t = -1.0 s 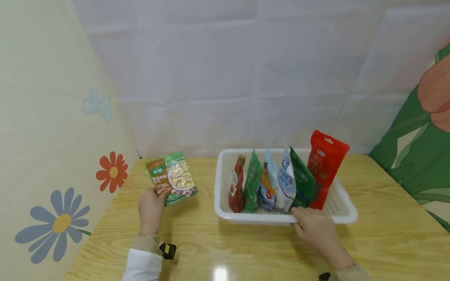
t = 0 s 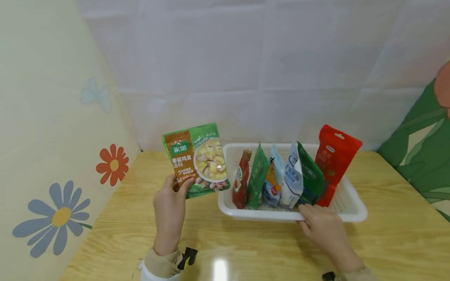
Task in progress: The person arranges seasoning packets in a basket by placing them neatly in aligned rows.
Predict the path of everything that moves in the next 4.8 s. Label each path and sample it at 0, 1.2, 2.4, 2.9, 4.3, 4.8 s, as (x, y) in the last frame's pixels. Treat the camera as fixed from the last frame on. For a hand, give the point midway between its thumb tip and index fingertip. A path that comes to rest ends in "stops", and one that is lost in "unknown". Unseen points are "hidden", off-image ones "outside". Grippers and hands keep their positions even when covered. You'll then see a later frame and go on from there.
green and brown soup seasoning packet: (197, 160) (265, 197) (277, 197) (279, 200) (238, 194) (224, 180)
left hand: (197, 179) (247, 200) (282, 222) (273, 221) (243, 207) (232, 199)
right hand: (311, 218) (295, 196) (300, 195) (293, 209) (314, 214) (318, 219)

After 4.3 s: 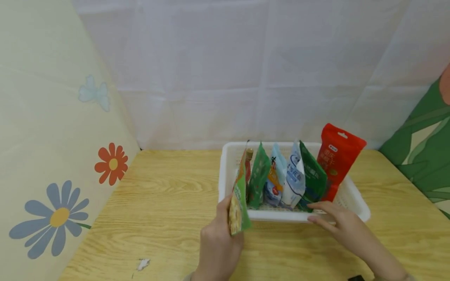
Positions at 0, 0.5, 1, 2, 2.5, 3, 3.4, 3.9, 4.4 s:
green and brown soup seasoning packet: (240, 195) (226, 180) (224, 165) (231, 162) (232, 160) (229, 160) (235, 162) (237, 165) (236, 167)
left hand: (245, 208) (234, 200) (232, 182) (240, 173) (241, 170) (246, 176) (247, 170) (248, 175) (247, 174)

